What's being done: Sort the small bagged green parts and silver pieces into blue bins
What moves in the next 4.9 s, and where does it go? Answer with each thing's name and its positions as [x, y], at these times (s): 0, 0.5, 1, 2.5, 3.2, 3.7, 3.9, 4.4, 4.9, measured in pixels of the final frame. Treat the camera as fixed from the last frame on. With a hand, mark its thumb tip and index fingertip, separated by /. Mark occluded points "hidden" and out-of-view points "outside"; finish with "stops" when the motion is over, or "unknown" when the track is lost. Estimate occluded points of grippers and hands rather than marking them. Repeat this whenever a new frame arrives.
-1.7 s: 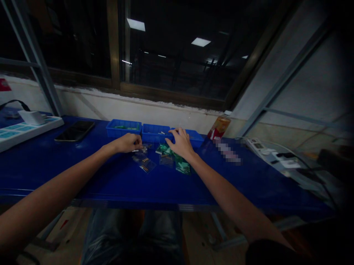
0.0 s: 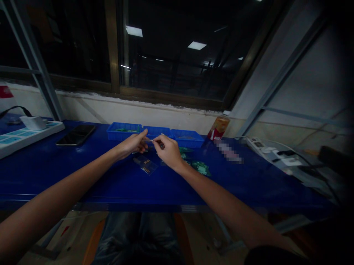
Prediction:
small clear bag of metal pins: [150, 143] [152, 141] [152, 142] [180, 139] hidden hidden hidden hidden hidden
small clear bag of metal pins: hidden hidden hidden [140, 152] [142, 152] [142, 153] [147, 148] [150, 145] [150, 137]
left hand: [149, 132]/[150, 142] [151, 137]/[150, 129] [149, 141]/[152, 134] [140, 147]/[141, 145] [141, 148]/[144, 148] [143, 157]/[145, 150] [146, 147]/[149, 140] [149, 138]/[146, 143] [148, 138]/[147, 139]
right hand: [156, 141]/[153, 142] [153, 141]/[154, 140] [152, 141]/[153, 144] [172, 139]/[171, 139] [153, 153]/[150, 146] [161, 146]/[159, 143] [158, 144]/[156, 142] [156, 142]/[157, 144] [154, 143]/[151, 140]

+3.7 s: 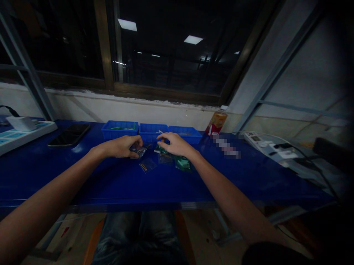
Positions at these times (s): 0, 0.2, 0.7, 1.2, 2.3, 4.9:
small clear bag of metal pins: [139, 151] [144, 145] [147, 143] [146, 135] [149, 136] hidden
small clear bag of gold pins: [147, 166] [147, 166] [147, 166] [147, 166] [147, 166] [144, 134]
left hand: [140, 155]/[142, 148] [142, 145]/[145, 138] [145, 136]/[142, 141] [144, 135]/[143, 136] [148, 136]/[147, 136] [143, 135]/[140, 134]
right hand: [158, 143]/[156, 140] [155, 142]/[153, 140] [153, 139]/[154, 142] [151, 141]/[147, 137] [154, 137]/[152, 138] [145, 128]/[144, 132]

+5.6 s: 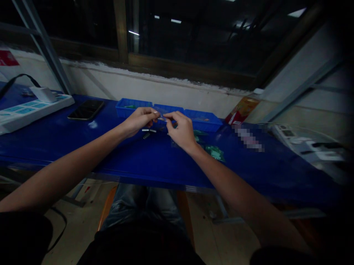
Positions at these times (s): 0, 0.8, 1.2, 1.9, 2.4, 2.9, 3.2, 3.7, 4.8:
small clear bag of gold pins: [161, 118] [163, 116] [163, 114] [211, 114] hidden hidden hidden hidden hidden
small clear bag of metal pins: hidden hidden hidden [163, 132] [165, 125] [169, 116] [165, 115] [163, 109] [163, 120]
left hand: [160, 112]/[158, 116] [161, 111]/[161, 118] [159, 118]/[161, 115] [164, 129]/[166, 122] [165, 123]/[165, 123] [167, 119]/[168, 119] [163, 108]/[165, 119] [161, 112]/[162, 112] [160, 120]/[159, 123]
right hand: [169, 118]/[163, 117] [168, 118]/[161, 116] [166, 115]/[163, 117] [219, 100]/[211, 111] [173, 114]/[171, 119] [171, 115]/[169, 109] [172, 115]/[168, 116] [165, 104]/[163, 113] [168, 122]/[165, 121]

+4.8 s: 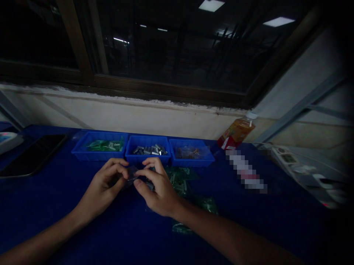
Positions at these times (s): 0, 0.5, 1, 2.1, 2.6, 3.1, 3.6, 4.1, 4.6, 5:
small clear bag of metal pins: [132, 174] [134, 172] [129, 185] hidden hidden hidden hidden hidden hidden hidden
small clear bag of metal pins: hidden hidden hidden [154, 201] [154, 201] [147, 199] [135, 175] [131, 171] [129, 177] [128, 185]
left hand: [128, 175]/[127, 179] [128, 177]/[134, 175] [126, 182]/[130, 181] [140, 228]/[153, 213] [138, 222]/[146, 211] [137, 211]/[143, 205] [128, 186]/[132, 178] [129, 180]/[128, 177] [127, 179]/[127, 177] [127, 184]/[128, 182]
right hand: [136, 183]/[134, 176] [142, 177]/[136, 177] [138, 188]/[134, 174] [178, 217]/[169, 193] unknown

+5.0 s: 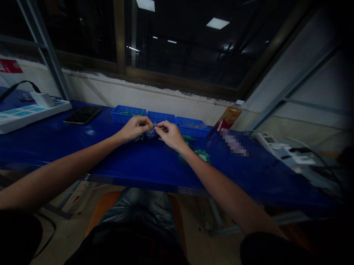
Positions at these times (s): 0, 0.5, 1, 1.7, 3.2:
small clear bag of metal pins: [151, 132] [153, 126] [154, 116] [157, 125] [156, 127]
left hand: [153, 127]/[152, 128] [152, 118]/[151, 132] [152, 122]/[150, 125] [152, 123]/[156, 121] [155, 121]/[156, 129]
right hand: [155, 127]/[155, 129] [159, 126]/[156, 125] [163, 126]/[157, 121] [159, 122]/[159, 121] [161, 126]/[156, 124]

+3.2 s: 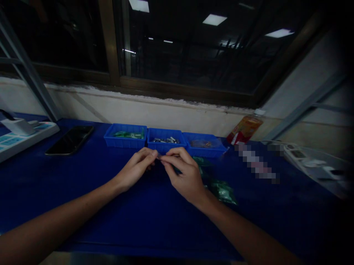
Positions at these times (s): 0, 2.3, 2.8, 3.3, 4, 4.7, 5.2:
small clear bag of metal pins: [159, 157] [201, 145] [195, 141] [192, 138] stops
small silver metal piece: hidden [138, 163] [138, 163] [138, 163] [150, 153] [158, 130] [177, 134]
right hand: [167, 160]/[159, 158] [209, 144]/[207, 142] [203, 142]/[204, 134] [149, 164]/[146, 158] [156, 164]/[152, 154] [161, 134]/[160, 139] [178, 134]/[176, 142]

